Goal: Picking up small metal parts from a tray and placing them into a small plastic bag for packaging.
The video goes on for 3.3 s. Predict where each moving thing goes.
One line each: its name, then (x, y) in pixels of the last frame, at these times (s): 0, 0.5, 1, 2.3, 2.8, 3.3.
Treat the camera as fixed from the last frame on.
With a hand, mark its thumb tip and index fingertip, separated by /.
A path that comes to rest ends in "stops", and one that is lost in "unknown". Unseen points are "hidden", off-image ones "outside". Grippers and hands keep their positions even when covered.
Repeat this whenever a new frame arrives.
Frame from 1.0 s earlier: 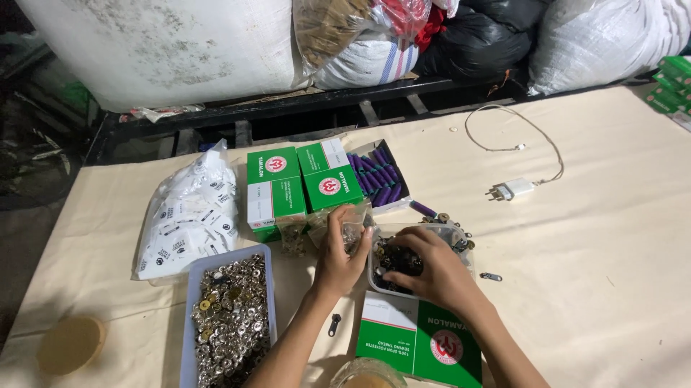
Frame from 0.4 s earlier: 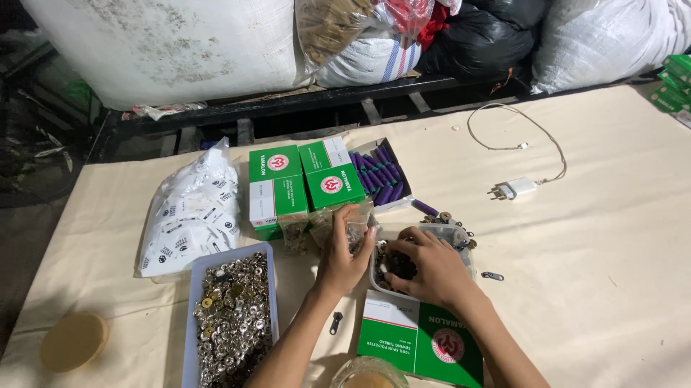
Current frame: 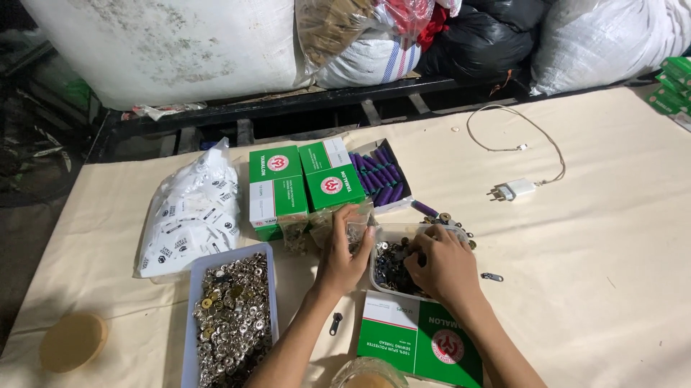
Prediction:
left hand: (372, 228)/(357, 205) (371, 227)/(357, 205) (372, 229)/(357, 206) (374, 234)/(373, 215) (355, 217)/(358, 208) (340, 215)/(336, 210)
right hand: (414, 257)/(414, 251) (398, 261)/(391, 252) (392, 265)/(389, 259) (416, 244)/(411, 236) (402, 248)/(399, 250) (401, 251)/(397, 251)

